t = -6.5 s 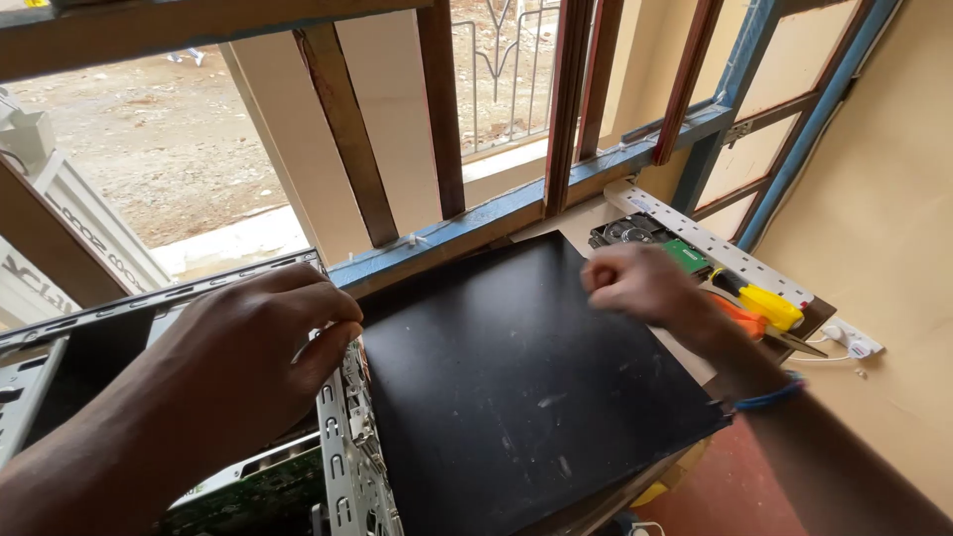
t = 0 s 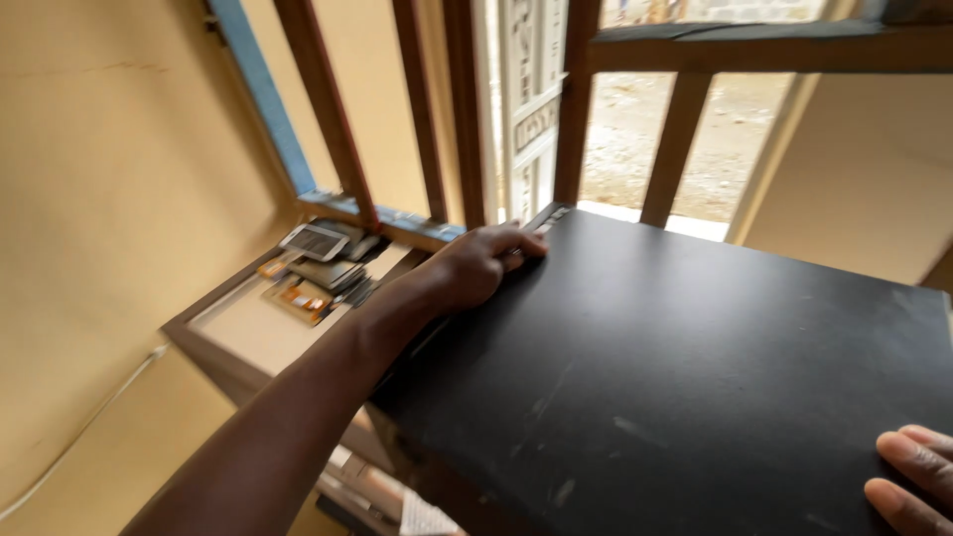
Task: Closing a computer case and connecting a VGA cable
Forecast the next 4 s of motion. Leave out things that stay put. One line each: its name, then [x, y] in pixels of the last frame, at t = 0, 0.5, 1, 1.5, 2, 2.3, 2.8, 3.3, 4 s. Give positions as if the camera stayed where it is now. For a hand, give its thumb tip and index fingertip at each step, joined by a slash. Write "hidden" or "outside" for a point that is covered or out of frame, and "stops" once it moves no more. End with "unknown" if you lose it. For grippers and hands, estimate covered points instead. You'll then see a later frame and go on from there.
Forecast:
black computer side panel: [663, 395] [653, 380] [659, 372] [646, 359] [642, 360] [634, 361] [620, 384] [606, 383] [676, 408]
left hand: [509, 267]/[544, 256] [489, 278]/[546, 263] [534, 267]/[541, 259] [530, 265]/[538, 255] [526, 261]/[536, 254] [519, 252]/[530, 244] [558, 240]/[551, 238] [560, 242]/[555, 236] [563, 244]/[559, 233]

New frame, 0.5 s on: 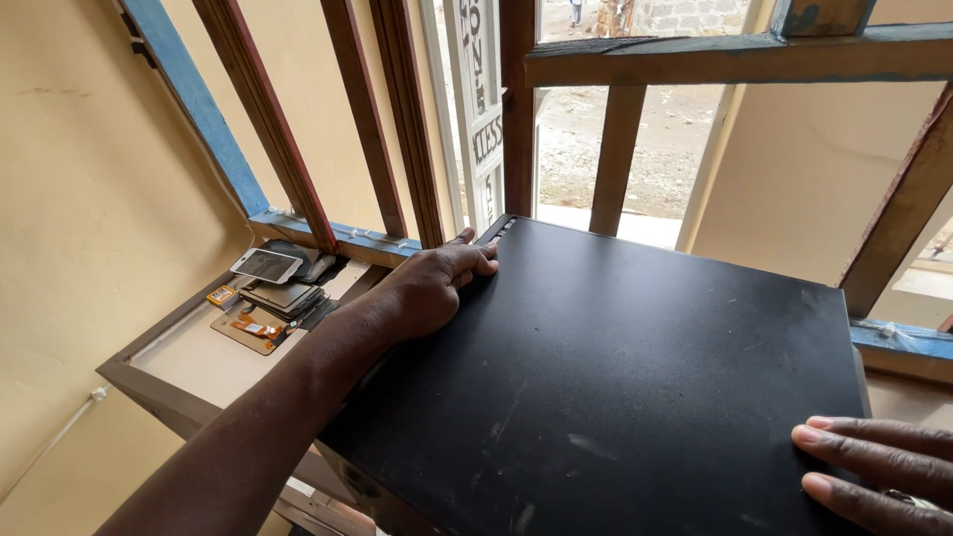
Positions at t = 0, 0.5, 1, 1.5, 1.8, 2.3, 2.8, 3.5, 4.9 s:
black computer side panel: [610, 387] [614, 380] [602, 367] [598, 369] [588, 372] [583, 391] [569, 391] [632, 416] [618, 399]
left hand: [445, 293]/[502, 274] [488, 280]/[496, 271] [484, 278]/[493, 267] [481, 274]/[491, 266] [474, 265]/[486, 256] [512, 251]/[507, 249] [514, 252]/[511, 246] [518, 255]/[514, 243] [504, 252]/[505, 241]
right hand: outside/[803, 483] [754, 531]/[720, 481] [719, 486]/[699, 443] [727, 498]/[701, 443] [814, 482]/[773, 483] outside/[857, 510] [878, 532]/[869, 518] outside outside/[893, 524]

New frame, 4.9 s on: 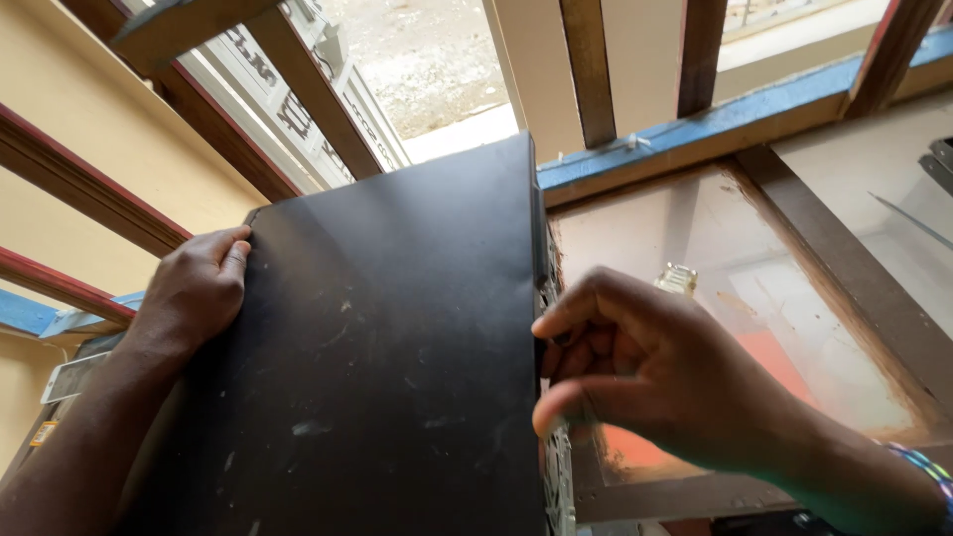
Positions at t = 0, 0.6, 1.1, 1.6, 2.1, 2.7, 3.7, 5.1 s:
black computer side panel: [372, 342] [370, 339] [371, 347] [383, 366] [387, 367] [384, 364] [386, 360] [392, 364]
left hand: [243, 246]/[252, 231] [232, 254]/[251, 229] [228, 251]/[249, 226] [272, 221]/[253, 254] [272, 222]/[257, 266] [263, 225]/[258, 261] [256, 226]/[253, 253] [249, 232]/[250, 256]
right hand: [541, 431]/[551, 352] [533, 412]/[511, 354] [560, 395]/[508, 376] [545, 470]/[514, 431] [548, 483]/[527, 462] [588, 372]/[573, 364] [549, 361]/[543, 346] [542, 491]/[528, 368]

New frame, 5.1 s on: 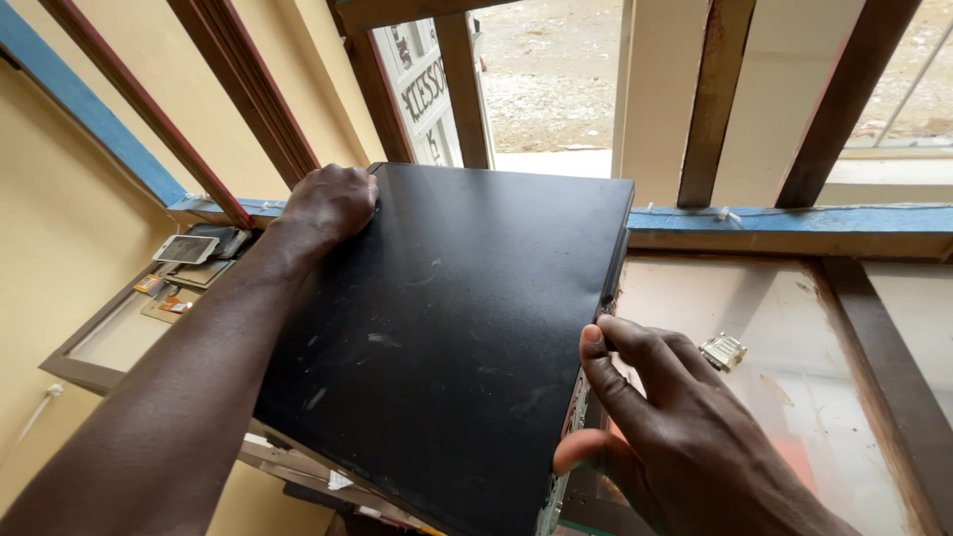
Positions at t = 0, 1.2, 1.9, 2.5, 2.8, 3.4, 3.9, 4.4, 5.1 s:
black computer side panel: [454, 316] [450, 315] [441, 308] [436, 307] [449, 309] [446, 312] stops
left hand: [372, 176]/[362, 196] [369, 174]/[356, 194] [368, 175]/[374, 170] [365, 173]/[376, 179] [366, 173]/[366, 201] stops
right hand: [555, 447]/[580, 341] [569, 419]/[567, 365] [581, 322]/[556, 306] [567, 313]/[563, 313] [568, 328]/[561, 324] [580, 321]/[575, 325] [588, 328]/[577, 326] [583, 339]/[574, 326] [559, 438]/[572, 322]

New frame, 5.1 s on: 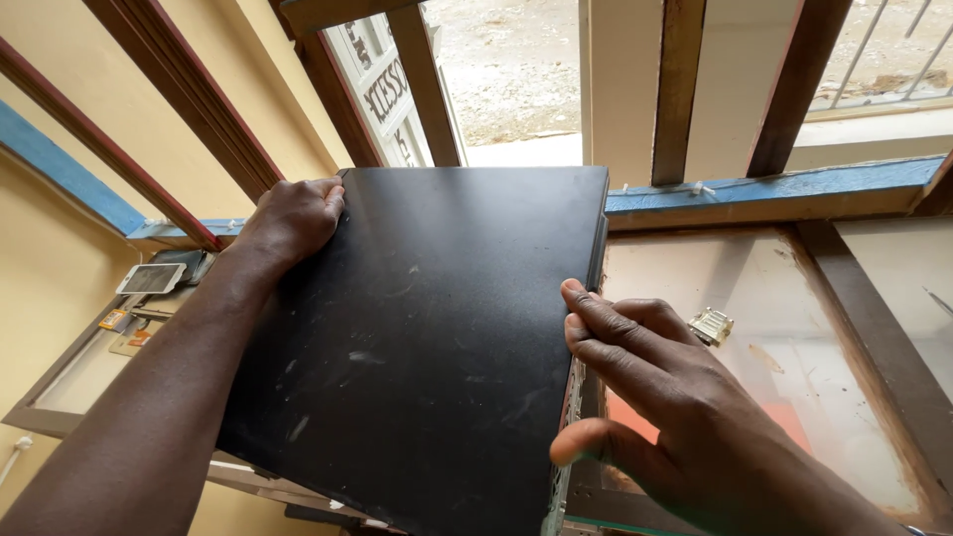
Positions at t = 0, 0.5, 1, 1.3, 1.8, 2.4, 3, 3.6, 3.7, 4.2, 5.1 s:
black computer side panel: [429, 328] [429, 326] [436, 320] [415, 326] [416, 317] [418, 302] [420, 300] [427, 294] [421, 301] [419, 310] [415, 305]
left hand: [338, 189]/[339, 210] [340, 187]/[335, 204] [335, 186]/[328, 202] [360, 178]/[313, 227] [371, 182]/[316, 238] [373, 181]/[319, 239] [373, 165]/[366, 158] [379, 162]/[378, 168] [379, 161]/[378, 168] [369, 165]/[366, 162] [363, 165]/[367, 165]
right hand: [560, 446]/[562, 323] [541, 453]/[550, 344] [357, 520]/outside [350, 466]/[356, 468] [456, 453]/[439, 446] [503, 229]/[563, 235] [543, 161]/[548, 176] [546, 158]/[541, 159] [554, 156]/[544, 151] [554, 154]/[548, 169] [574, 342]/[575, 331]

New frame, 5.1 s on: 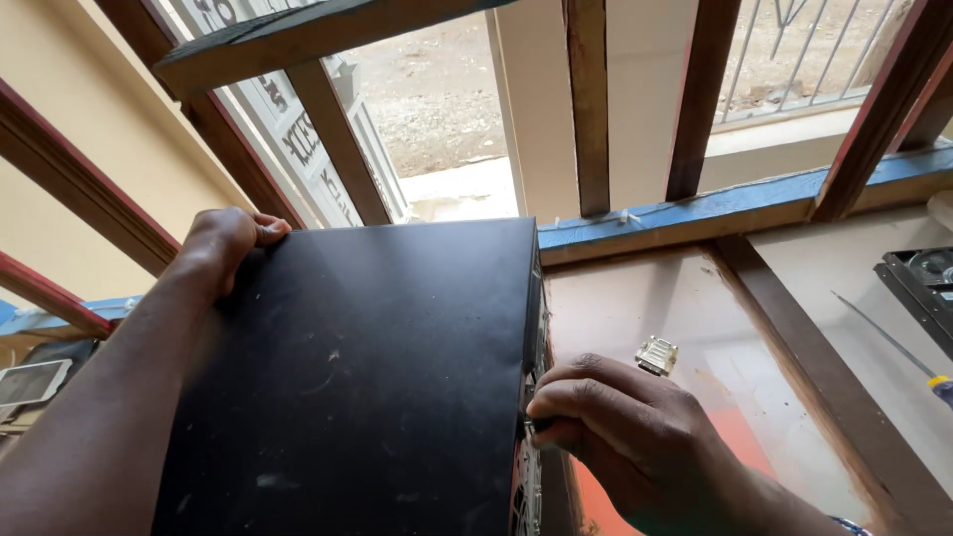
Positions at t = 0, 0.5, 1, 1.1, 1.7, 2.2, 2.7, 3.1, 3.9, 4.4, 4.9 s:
black computer side panel: [357, 387] [357, 387] [357, 387] [357, 387] [357, 387] [357, 387] [357, 387] [357, 387] [357, 387] [344, 419] [340, 392]
desktop computer case: [372, 424] [372, 424] [372, 424] [372, 424] [372, 424] [372, 424] [372, 424] [372, 424] [372, 424] [369, 449] [369, 416]
small silver VGA adapter: [657, 354] [657, 354] [657, 354] [657, 354] [657, 354] [657, 354] [657, 354] [657, 354] [635, 382] [611, 383] [589, 364]
left hand: [279, 224]/[284, 224] [275, 225]/[281, 224] [276, 224]/[281, 224] [277, 223]/[281, 223] [276, 224]/[283, 225] [273, 225]/[280, 225] [280, 222]/[281, 224] [284, 221]/[289, 222] [578, 319]/[580, 265] [566, 292]/[572, 295] [542, 250]/[553, 252]
right hand: [536, 425]/[535, 409] [531, 418]/[533, 424] [522, 427]/[557, 440] [529, 440]/[528, 410] [538, 419]/[520, 424] [522, 424]/[505, 420] [584, 428]/[553, 419] [670, 354]/[641, 327] [623, 408]/[623, 382] [602, 408]/[588, 380] [585, 382]/[574, 356]

